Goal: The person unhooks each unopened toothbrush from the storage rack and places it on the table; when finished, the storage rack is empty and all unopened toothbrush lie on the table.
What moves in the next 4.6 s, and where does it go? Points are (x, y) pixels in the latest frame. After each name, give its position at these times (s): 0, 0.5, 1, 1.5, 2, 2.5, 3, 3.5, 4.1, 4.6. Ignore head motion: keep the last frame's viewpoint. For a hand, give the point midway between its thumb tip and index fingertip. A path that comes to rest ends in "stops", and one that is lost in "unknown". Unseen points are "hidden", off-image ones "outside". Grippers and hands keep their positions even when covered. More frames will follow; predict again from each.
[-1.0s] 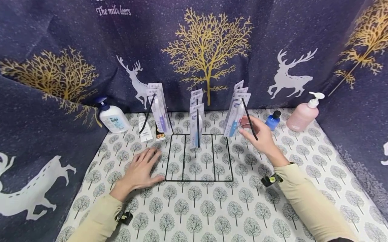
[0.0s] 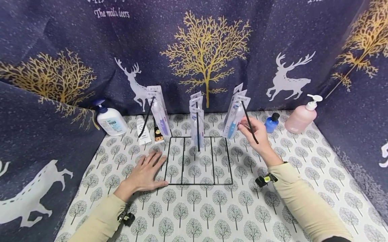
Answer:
packaged blue toothbrush: (235, 118) (235, 121) (237, 126) (239, 134) (242, 142) (245, 150) (250, 158) (253, 166) (250, 170) (245, 167)
right hand: (240, 124) (240, 127) (243, 132) (245, 141) (249, 151) (252, 157) (257, 165) (260, 173) (258, 175) (252, 168)

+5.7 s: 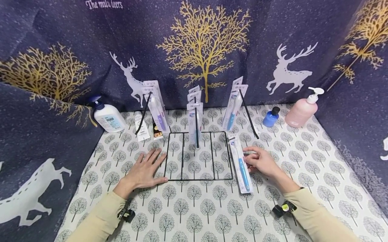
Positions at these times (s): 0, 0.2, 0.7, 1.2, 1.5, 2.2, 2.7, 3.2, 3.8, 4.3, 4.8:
packaged blue toothbrush: (235, 108) (235, 108) (235, 108) (235, 108) (235, 108) (235, 108) (235, 108) (235, 108) (235, 109) (235, 112) (237, 116)
right hand: (243, 156) (242, 157) (242, 158) (242, 159) (243, 159) (243, 144) (243, 124) (240, 113) (239, 110) (240, 113) (244, 112)

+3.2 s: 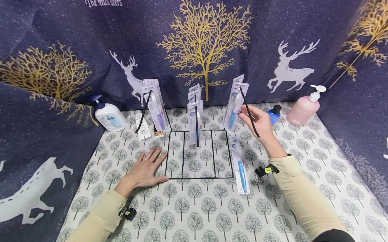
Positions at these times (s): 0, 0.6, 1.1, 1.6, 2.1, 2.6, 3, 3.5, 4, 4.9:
packaged blue toothbrush: (235, 107) (235, 107) (235, 111) (237, 114) (240, 121) (243, 130) (246, 136) (250, 144) (256, 154) (268, 158)
right hand: (241, 111) (240, 109) (241, 111) (245, 111) (248, 118) (252, 127) (255, 134) (261, 143) (265, 151) (277, 155)

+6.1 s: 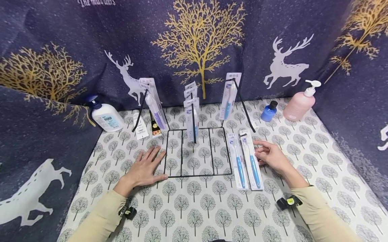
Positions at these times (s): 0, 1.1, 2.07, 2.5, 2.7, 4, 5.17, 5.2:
packaged blue toothbrush: (229, 97) (229, 97) (229, 97) (229, 97) (229, 97) (228, 98) (230, 108) (230, 108)
right hand: (254, 148) (255, 152) (247, 129) (241, 115) (238, 109) (232, 102) (237, 105) (237, 105)

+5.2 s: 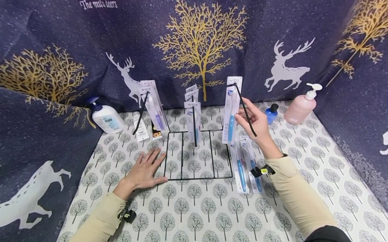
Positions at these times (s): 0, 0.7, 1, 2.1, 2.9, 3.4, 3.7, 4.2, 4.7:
packaged blue toothbrush: (232, 111) (236, 122) (239, 128) (251, 149) (261, 165) (271, 175) (276, 168) (272, 160) (268, 163)
right hand: (238, 107) (244, 118) (247, 124) (259, 144) (266, 158) (275, 165) (281, 157) (276, 148) (269, 149)

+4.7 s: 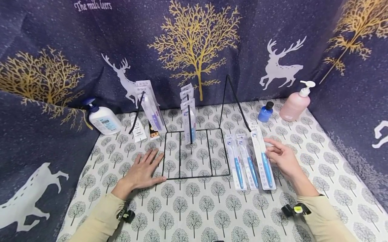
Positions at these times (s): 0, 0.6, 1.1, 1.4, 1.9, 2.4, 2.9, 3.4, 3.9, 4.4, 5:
packaged blue toothbrush: (263, 158) (261, 160) (261, 160) (261, 160) (257, 150) stops
right hand: (264, 146) (262, 149) (263, 150) (263, 152) (261, 150) (239, 145) (220, 138) (206, 129) (196, 124) stops

